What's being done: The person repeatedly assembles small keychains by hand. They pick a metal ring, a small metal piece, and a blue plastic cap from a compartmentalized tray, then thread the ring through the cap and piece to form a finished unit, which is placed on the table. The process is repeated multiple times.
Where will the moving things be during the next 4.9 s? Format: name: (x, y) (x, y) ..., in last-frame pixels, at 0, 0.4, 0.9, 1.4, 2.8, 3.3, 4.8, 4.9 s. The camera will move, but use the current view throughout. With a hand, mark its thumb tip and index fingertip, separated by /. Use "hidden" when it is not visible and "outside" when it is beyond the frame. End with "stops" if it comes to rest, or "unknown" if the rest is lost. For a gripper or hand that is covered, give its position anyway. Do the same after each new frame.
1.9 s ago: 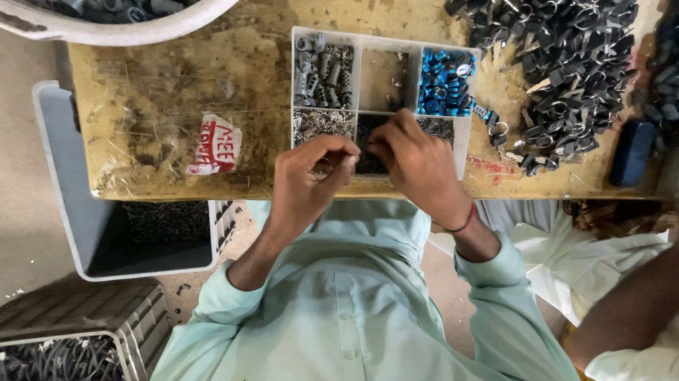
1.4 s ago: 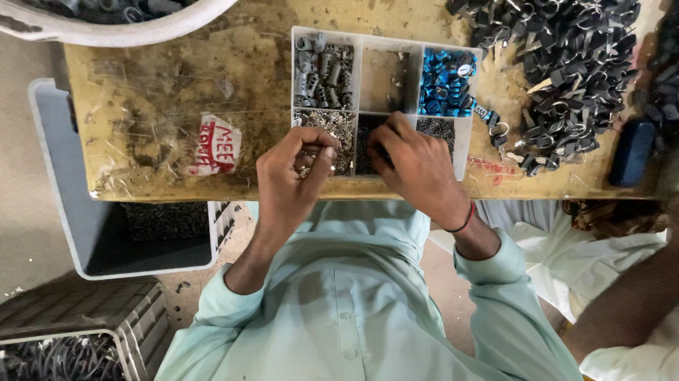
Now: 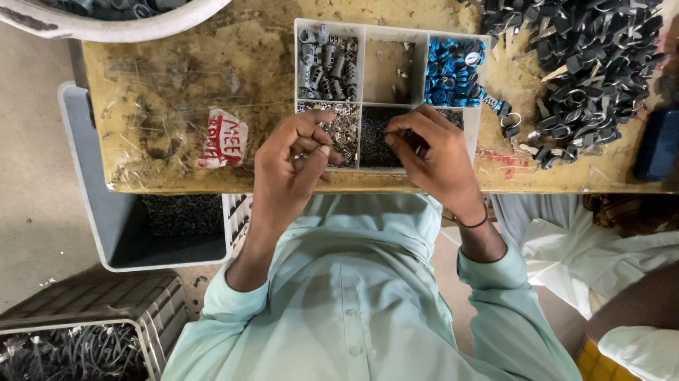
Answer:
small silver metal piece: (327, 150) (376, 152) (389, 162) (389, 179) (382, 170) (379, 172) (384, 178) (383, 181)
left hand: (318, 150)/(322, 142) (367, 156)/(373, 146) (380, 161)/(390, 149) (381, 178)/(393, 167) (379, 174)/(382, 166) (378, 177)/(378, 170) (380, 179)/(384, 178) (378, 184)/(383, 180)
right hand: (392, 140)/(394, 130) (392, 154)/(394, 144) (396, 170)/(397, 165) (394, 184)/(392, 180) (434, 148)/(441, 140) (451, 143)/(453, 138) (369, 93)/(368, 81) (325, 84)/(330, 69)

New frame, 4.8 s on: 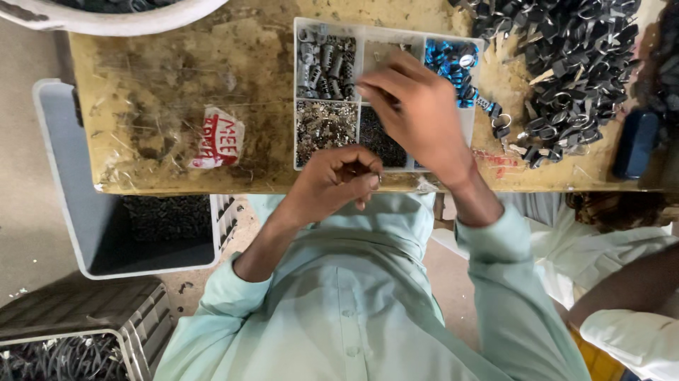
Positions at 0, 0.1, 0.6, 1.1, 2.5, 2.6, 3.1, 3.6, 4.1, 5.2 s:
black key with ring and blue-capped lock cylinder: (495, 115) (495, 115) (495, 115) (495, 115) (495, 115) (495, 115) (495, 115) (495, 115) (495, 115) (416, 152)
grey slotted lock cylinder: hidden hidden (341, 74) (388, 170) (385, 172) (388, 172) (393, 165) (392, 178) (392, 184) (387, 168)
left hand: (375, 178)/(379, 177) (374, 183)/(378, 179) (375, 183)/(377, 180) (363, 174)/(368, 170) (382, 175)/(383, 164) (386, 175)/(386, 167) (379, 181)/(392, 173) (380, 194)/(388, 187) (399, 193)/(407, 169) (389, 178)/(395, 154)
right hand: (365, 93)/(364, 82) (321, 84)/(326, 70) (330, 73)/(331, 65) (390, 180)/(385, 153) (463, 80)/(475, 72) (466, 58)/(478, 46) (423, 185)/(419, 160) (406, 183)/(407, 171) (414, 197)/(413, 163) (413, 170)/(443, 155)

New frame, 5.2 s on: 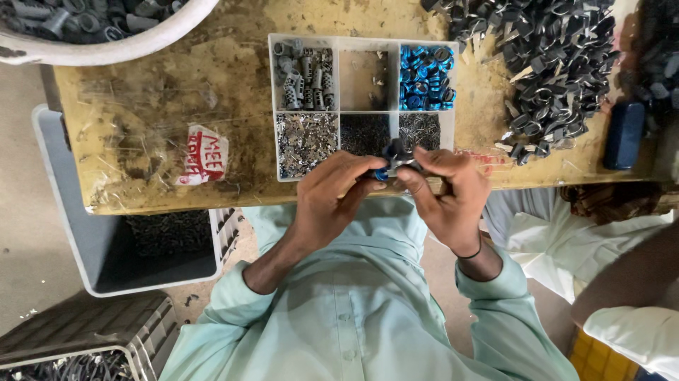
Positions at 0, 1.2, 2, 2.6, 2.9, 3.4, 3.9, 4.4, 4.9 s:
small silver metal piece: hidden hidden (375, 159) (383, 169) (377, 174) (371, 171) (375, 175) (380, 181) (370, 185)
left hand: (376, 183)/(379, 159) (312, 156)/(306, 151) (367, 161)/(369, 147) (373, 170)/(379, 158) (369, 173)/(371, 159) (366, 173)/(370, 169) (370, 178)/(372, 172) (374, 181)/(378, 176) (368, 187)/(371, 185)
right hand: (400, 173)/(427, 157) (370, 151)/(373, 141) (389, 157)/(383, 162) (393, 165)/(380, 169) (384, 176)/(390, 168) (422, 156)/(431, 147) (409, 167)/(412, 159) (383, 189)/(389, 181) (381, 165)/(381, 148)

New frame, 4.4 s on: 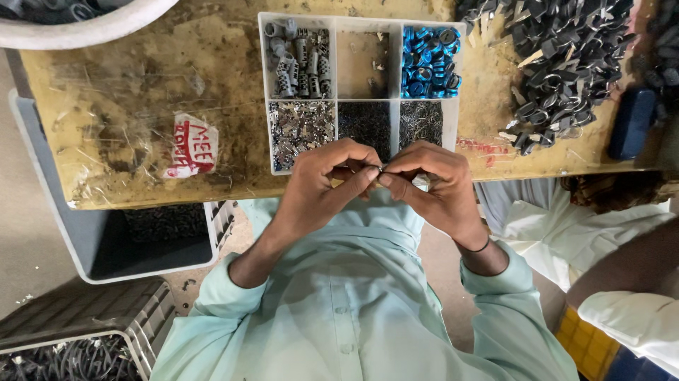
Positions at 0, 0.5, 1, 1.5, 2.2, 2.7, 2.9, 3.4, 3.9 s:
grey slotted lock cylinder: hidden hidden (305, 61) (390, 165) (380, 156) (378, 165) (378, 165) (382, 163) (378, 181)
blue cap: hidden hidden hidden hidden hidden hidden hidden (396, 168) (385, 181)
left hand: (373, 172)/(378, 166) (367, 177)/(370, 174) (367, 176)/(369, 171) (373, 170)/(375, 171) (377, 167)/(373, 152) (376, 173)/(378, 162) (374, 171)/(374, 165) (369, 183)/(375, 177) (364, 194)/(381, 177)
right hand: (382, 179)/(388, 171) (380, 154)/(380, 136) (308, 61)/(310, 50) (394, 163)/(386, 146) (388, 167)/(385, 138) (438, 43)/(446, 38) (432, 60)/(444, 49) (406, 178)/(397, 160) (393, 178)/(399, 157)

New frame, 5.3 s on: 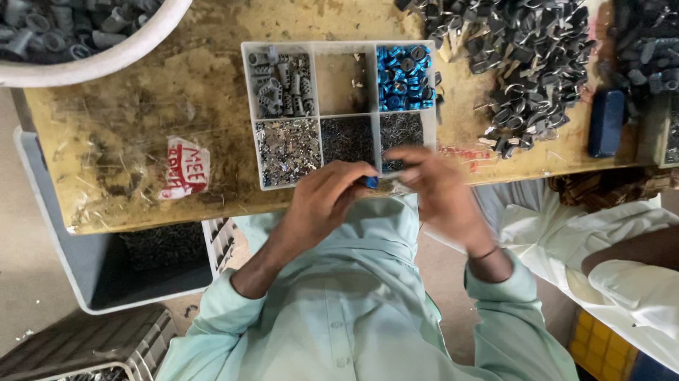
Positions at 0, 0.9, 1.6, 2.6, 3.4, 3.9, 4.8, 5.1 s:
grey slotted lock cylinder: (363, 182) (468, 90) stops
blue cap: (370, 182) (471, 82) stops
small silver metal piece: hidden hidden hidden (357, 173) (360, 186) (352, 180) (371, 187) (371, 188)
left hand: (368, 193)/(370, 170) (314, 168)/(313, 154) (297, 166)/(293, 162) (343, 176)/(347, 161) (356, 190)/(358, 180) (348, 181)/(349, 175) (360, 189)/(364, 181) (360, 191)/(365, 182)
right hand: (409, 190)/(410, 165) (470, 119)/(483, 92) (360, 151)/(362, 140) (366, 172)/(361, 176) (374, 183)/(370, 166) (407, 157)/(413, 147) (379, 188)/(378, 186) (376, 191)/(385, 186)

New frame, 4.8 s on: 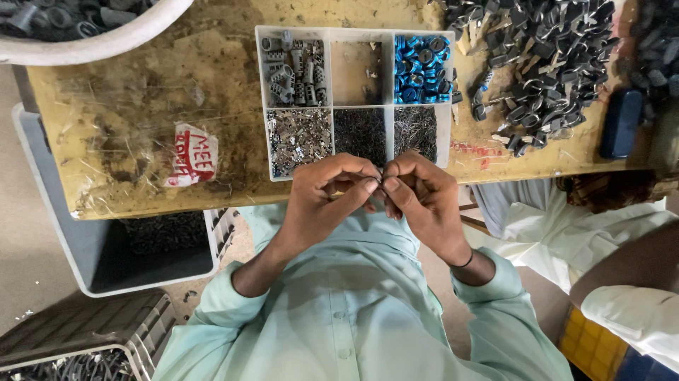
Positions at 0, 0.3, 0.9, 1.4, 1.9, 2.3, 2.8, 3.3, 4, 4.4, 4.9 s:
grey slotted lock cylinder: hidden hidden hidden (348, 131) (370, 169) (368, 172) (362, 173) (374, 184) (376, 168) (379, 173) (372, 185)
blue cap: hidden hidden hidden hidden hidden hidden hidden hidden (389, 167) (389, 172) (379, 185)
small silver metal piece: (380, 181) (381, 182) (352, 170) (343, 160) (362, 172) hidden hidden hidden hidden hidden hidden
left hand: (370, 183)/(374, 175) (370, 184)/(376, 175) (348, 170)/(351, 167) (338, 164)/(341, 158) (360, 175)/(353, 176) (359, 179)/(353, 180) (353, 173)/(350, 168) (366, 186)/(370, 181) (364, 187)/(370, 178) (365, 199)/(372, 187) (369, 193)/(377, 164)
right hand: (389, 182)/(387, 179) (385, 184)/(394, 180) (339, 99)/(344, 86) (353, 134)/(337, 104) (383, 173)/(367, 152) (395, 172)/(363, 158) (390, 179)/(367, 157) (429, 62)/(436, 52) (405, 168)/(391, 153) (399, 178)/(393, 165) (378, 179)/(384, 161)

